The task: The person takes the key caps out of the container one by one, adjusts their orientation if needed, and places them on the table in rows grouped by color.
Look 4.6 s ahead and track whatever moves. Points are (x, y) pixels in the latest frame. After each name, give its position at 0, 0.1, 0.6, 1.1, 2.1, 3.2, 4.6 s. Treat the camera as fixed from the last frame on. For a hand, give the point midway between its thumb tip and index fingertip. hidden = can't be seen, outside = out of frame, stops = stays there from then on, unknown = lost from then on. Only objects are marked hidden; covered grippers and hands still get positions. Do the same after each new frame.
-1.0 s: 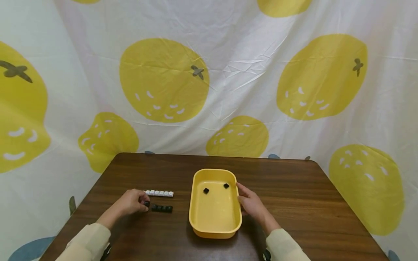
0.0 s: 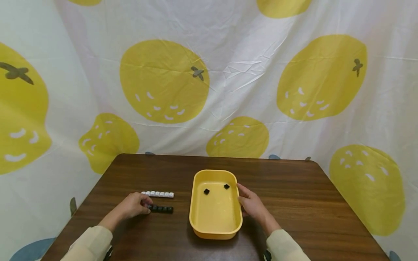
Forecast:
black key cap: (206, 191) (206, 191) (206, 191) (206, 191) (206, 191) (206, 192) (213, 184)
left hand: (157, 204) (157, 204) (163, 190) (190, 180) (211, 184) (210, 187) (214, 183)

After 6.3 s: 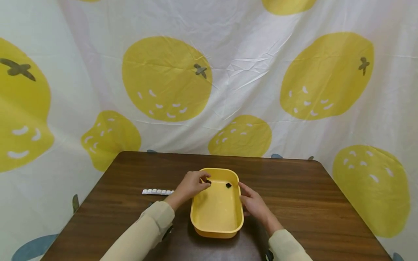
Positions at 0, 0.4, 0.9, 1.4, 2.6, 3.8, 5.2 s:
black key cap: (208, 182) (199, 181) (183, 180) (158, 186) (147, 204) hidden (148, 206)
left hand: (213, 178) (204, 178) (188, 178) (164, 184) (154, 202) (188, 178) (228, 185)

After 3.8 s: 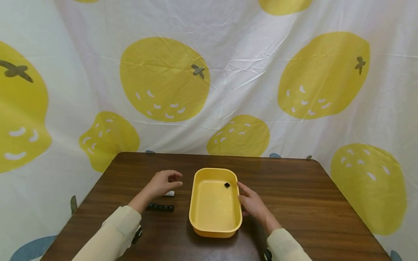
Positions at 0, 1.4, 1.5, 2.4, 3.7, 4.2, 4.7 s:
black key cap: (227, 185) (227, 185) (225, 189) (222, 186) (216, 181) (211, 180) (201, 179)
left hand: (187, 178) (226, 185) (226, 186) (224, 184) (220, 181) (215, 177) (205, 177)

